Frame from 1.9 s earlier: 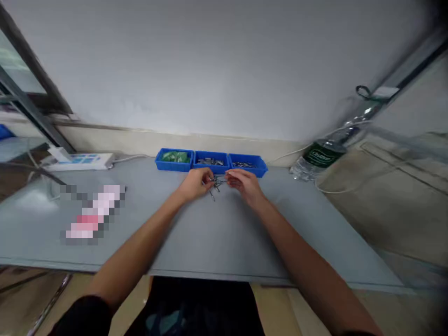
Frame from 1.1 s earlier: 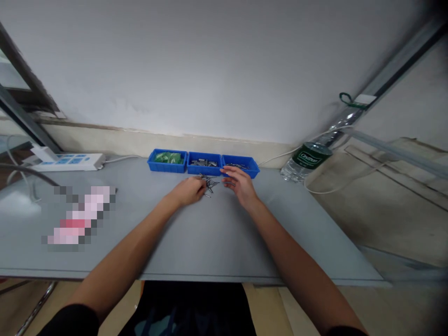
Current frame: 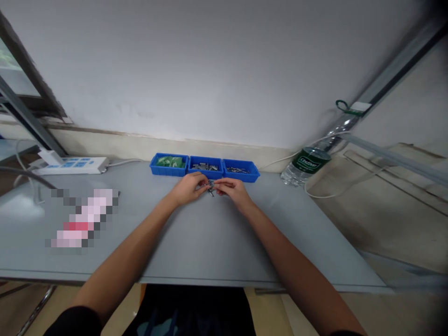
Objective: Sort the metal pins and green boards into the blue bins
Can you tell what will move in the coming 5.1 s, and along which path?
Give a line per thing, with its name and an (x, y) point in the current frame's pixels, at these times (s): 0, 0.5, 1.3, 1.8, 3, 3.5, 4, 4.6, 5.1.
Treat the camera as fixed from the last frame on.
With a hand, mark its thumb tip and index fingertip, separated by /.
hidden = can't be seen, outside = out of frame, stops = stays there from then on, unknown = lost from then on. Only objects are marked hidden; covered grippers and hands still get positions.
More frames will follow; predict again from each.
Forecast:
metal pin: hidden hidden hidden hidden hidden (198, 183) (209, 186) hidden hidden
left hand: (209, 186)/(209, 186) (199, 186)/(205, 182) (197, 185)/(199, 186) (202, 184)/(201, 181) (196, 187)/(203, 185) (198, 184)/(201, 182) (209, 188)/(205, 183) (194, 188)/(202, 187) (204, 185)/(207, 181)
right hand: (215, 184)/(214, 182) (212, 195)/(211, 182) (213, 185)/(213, 184) (213, 186)/(211, 180) (222, 184)/(219, 178) (220, 183)/(218, 180) (212, 189)/(210, 185) (226, 178)/(228, 164) (217, 185)/(215, 178)

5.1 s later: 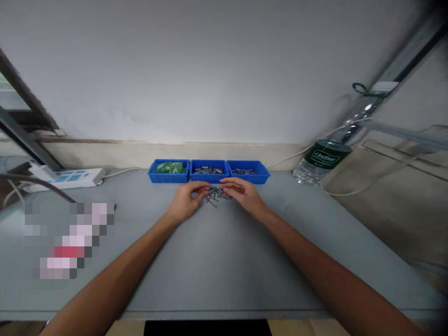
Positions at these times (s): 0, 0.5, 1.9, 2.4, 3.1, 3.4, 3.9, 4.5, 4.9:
metal pin: hidden hidden (214, 187) (221, 181) hidden hidden hidden hidden hidden
left hand: (208, 192)/(211, 186) (209, 194)/(214, 189) (209, 190)/(209, 185) (207, 195)/(213, 192) (203, 198)/(211, 197) (203, 197)/(213, 194) (209, 189)/(211, 183) (207, 193)/(213, 185) (203, 200)/(209, 201)
right hand: (223, 190)/(220, 182) (226, 184)/(222, 183) (220, 194)/(217, 184) (228, 181)/(225, 179) (232, 181)/(231, 172) (232, 181)/(231, 173) (219, 192)/(217, 187) (225, 186)/(222, 184) (234, 180)/(234, 169)

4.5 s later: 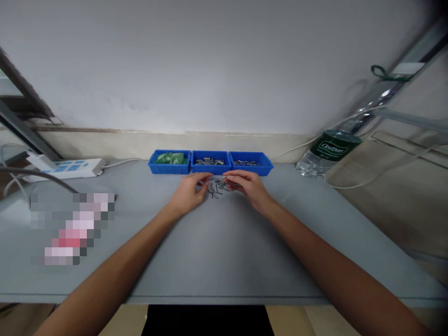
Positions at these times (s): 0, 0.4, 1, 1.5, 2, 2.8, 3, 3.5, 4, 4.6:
left hand: (208, 184)/(214, 176) (205, 191)/(210, 192) (208, 192)/(215, 194) (203, 188)/(208, 188) (199, 186)/(209, 183) (214, 182)/(214, 173) (214, 184)/(215, 175) (194, 193)/(206, 183) (201, 187)/(212, 181) (215, 187)/(215, 177)
right hand: (227, 177)/(224, 175) (237, 171)/(236, 160) (236, 171)/(235, 163) (236, 172)/(234, 164) (235, 173)/(233, 166) (220, 186)/(218, 180) (221, 186)/(219, 181) (237, 172)/(236, 161) (234, 176)/(231, 167) (219, 191)/(215, 185)

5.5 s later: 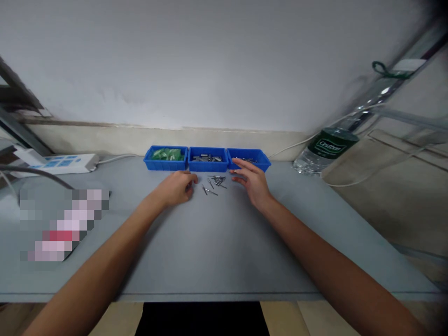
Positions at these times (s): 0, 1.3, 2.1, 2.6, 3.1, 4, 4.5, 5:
metal pin: hidden (196, 182) (210, 180) hidden hidden hidden hidden hidden
left hand: (188, 189)/(197, 186) (187, 188)/(197, 186) (207, 182)/(208, 176) (197, 188)/(202, 191) (204, 188)/(208, 188) (206, 191)/(212, 191) (204, 188)/(203, 191) (207, 189)/(204, 190)
right hand: (235, 170)/(233, 160) (232, 172)/(229, 168) (217, 183)/(214, 179) (238, 168)/(235, 158) (222, 178)/(220, 173) (237, 166)/(235, 159) (230, 171)/(228, 166) (215, 189)/(212, 186)

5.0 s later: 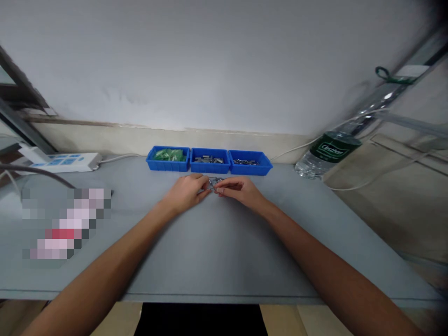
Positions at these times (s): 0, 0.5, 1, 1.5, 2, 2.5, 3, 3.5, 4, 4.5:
metal pin: hidden hidden hidden (214, 182) (233, 163) hidden hidden hidden hidden hidden
left hand: (208, 190)/(205, 191) (204, 189)/(210, 184) (204, 187)/(205, 189) (212, 184)/(211, 183) (208, 188)/(218, 181) (195, 185)/(205, 182) (190, 184)/(199, 182) (200, 184)/(210, 183) (214, 181)/(209, 179) (205, 187)/(212, 182)
right hand: (216, 191)/(213, 187) (226, 183)/(222, 175) (221, 188)/(212, 185) (217, 190)/(213, 182) (233, 167)/(234, 161) (234, 171)/(234, 160) (232, 174)/(229, 165) (228, 177)/(225, 171) (220, 185)/(217, 182) (242, 168)/(238, 161)

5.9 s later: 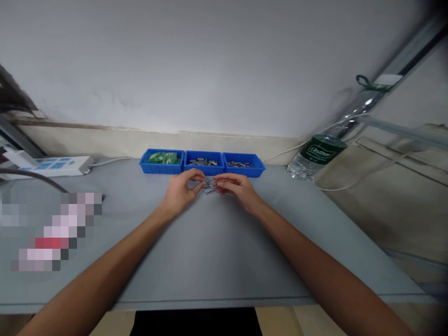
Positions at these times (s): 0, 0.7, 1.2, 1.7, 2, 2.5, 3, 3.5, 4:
metal pin: (209, 181) (232, 164) hidden hidden hidden hidden hidden hidden hidden
metal pin: hidden hidden hidden (208, 188) (209, 189) (232, 164) hidden hidden hidden
left hand: (204, 182)/(204, 179) (209, 192)/(208, 189) (205, 192)/(204, 191) (205, 190)/(202, 191) (205, 189)/(202, 189) (208, 191)/(208, 194) (203, 191)/(203, 191) (201, 188)/(198, 190) (202, 189)/(204, 186)
right hand: (217, 183)/(213, 178) (240, 166)/(236, 162) (227, 173)/(223, 172) (213, 192)/(209, 190) (216, 188)/(213, 185) (238, 170)/(237, 163) (223, 179)/(220, 177) (216, 192)/(209, 188) (221, 182)/(216, 180)

